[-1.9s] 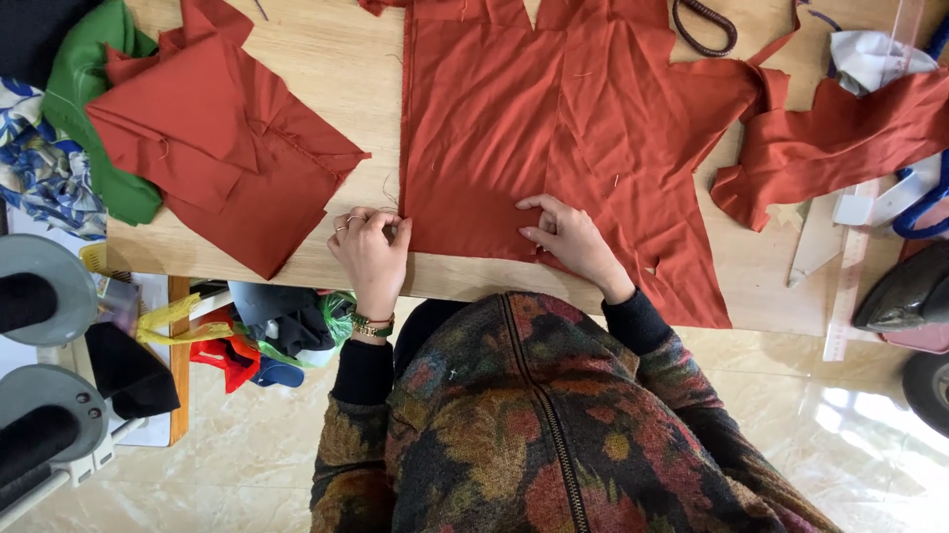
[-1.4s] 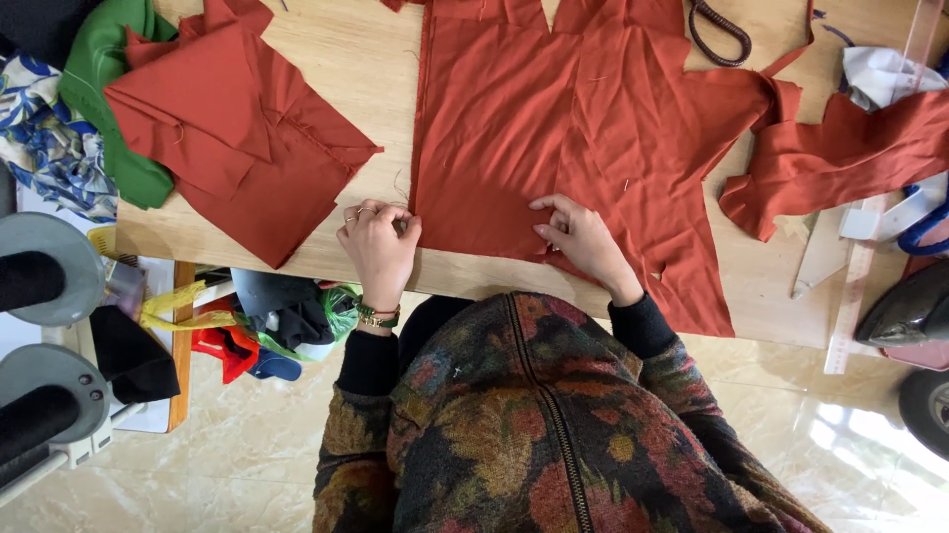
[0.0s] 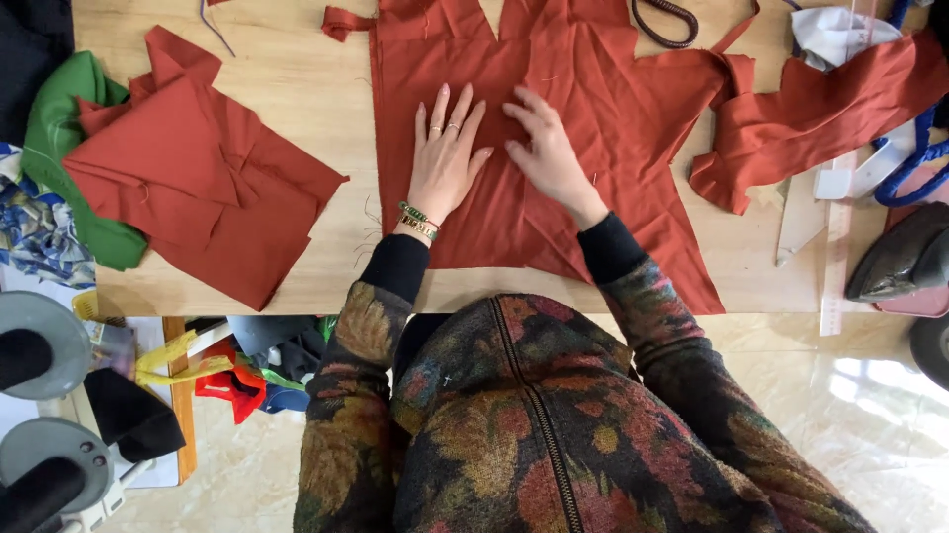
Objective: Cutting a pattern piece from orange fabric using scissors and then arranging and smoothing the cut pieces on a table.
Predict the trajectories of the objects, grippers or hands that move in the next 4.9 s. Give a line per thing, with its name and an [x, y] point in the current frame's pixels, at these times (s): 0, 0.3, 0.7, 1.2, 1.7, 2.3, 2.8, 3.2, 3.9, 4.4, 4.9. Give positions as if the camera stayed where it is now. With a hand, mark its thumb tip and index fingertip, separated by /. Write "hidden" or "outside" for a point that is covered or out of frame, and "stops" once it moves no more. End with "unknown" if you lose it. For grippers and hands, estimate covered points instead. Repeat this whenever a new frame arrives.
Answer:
chalk-marked orange fabric panel: [451, 155] [451, 149] [449, 148] [450, 148] [449, 148] [449, 146] [450, 147] [449, 147] [451, 149] [235, 106] [219, 111]
long orange fabric piece: [430, 19] [430, 19] [430, 19] [430, 19] [430, 19] [430, 19] [430, 19] [430, 19] [430, 19] [454, 154] [415, 126]
left hand: [489, 149]/[482, 104] [492, 149]/[487, 101] [494, 136]/[496, 103] [495, 125]/[505, 84] [495, 124]/[506, 82] [496, 123]/[508, 81] [496, 123]/[508, 81] [496, 123]/[508, 82] [512, 193]/[506, 190] [174, 144]/[168, 146] [512, 239]/[560, 209]
right hand: [511, 143]/[502, 107] [498, 162]/[491, 122] [500, 151]/[501, 112] [508, 139]/[512, 109] [509, 139]/[512, 109] [510, 138]/[513, 109] [509, 138]/[512, 109] [510, 139]/[513, 110] [568, 216]/[585, 183] [572, 244]/[589, 232] [525, 270]/[530, 256]

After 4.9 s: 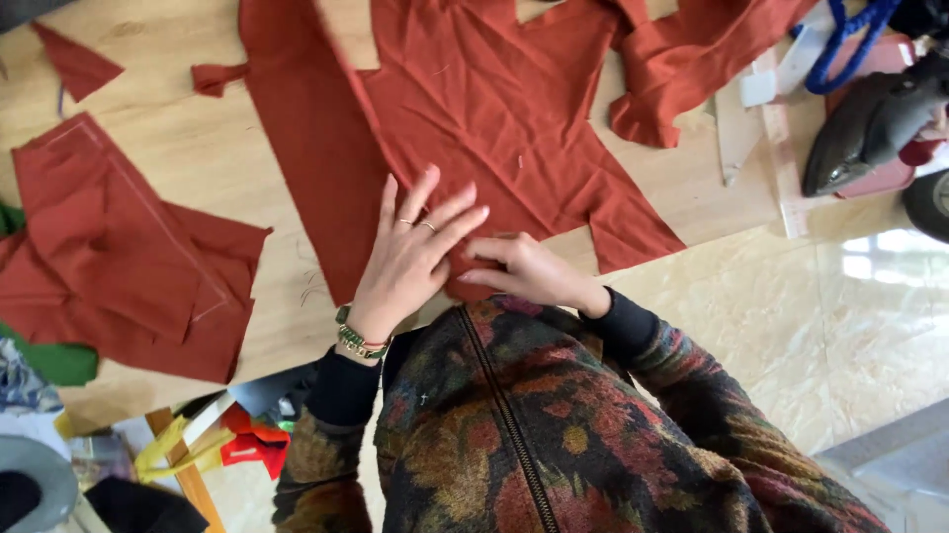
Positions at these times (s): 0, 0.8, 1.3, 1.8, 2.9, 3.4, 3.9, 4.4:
long orange fabric piece: [334, 155] [493, 253] [430, 140] [421, 130] [563, 176] [481, 47] [496, 32] [467, 137]
left hand: [443, 249]/[474, 209] [294, 303]/[281, 295] [290, 192]/[249, 213] [265, 270]/[256, 283] [318, 311]/[311, 322] [196, 139]/[192, 144] [180, 187]/[173, 193] [261, 223]/[256, 232]
right hand: [461, 278]/[463, 262] [720, 220]/[693, 188] unknown

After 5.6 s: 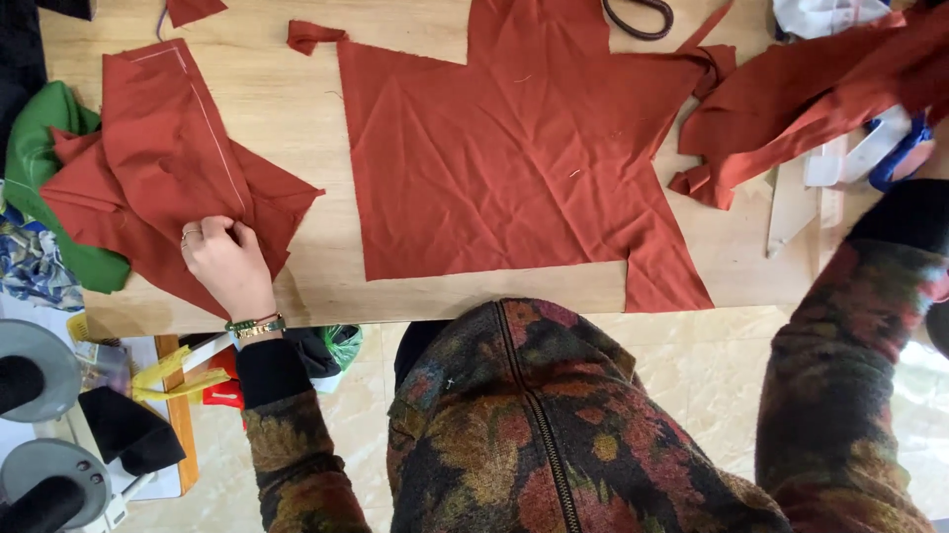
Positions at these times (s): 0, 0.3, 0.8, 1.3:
chalk-marked orange fabric panel: [175, 148] [179, 156] [204, 143] [204, 143]
long orange fabric piece: [830, 89] [802, 91] [822, 90] [822, 90]
left hand: [236, 227]/[227, 226] [213, 219]/[213, 222] [295, 183]/[303, 183] [410, 118]/[397, 73]
right hand: [926, 26]/[921, 39] [815, 80]/[871, 49] [626, 84]/[637, 52] [612, 61]/[614, 30]

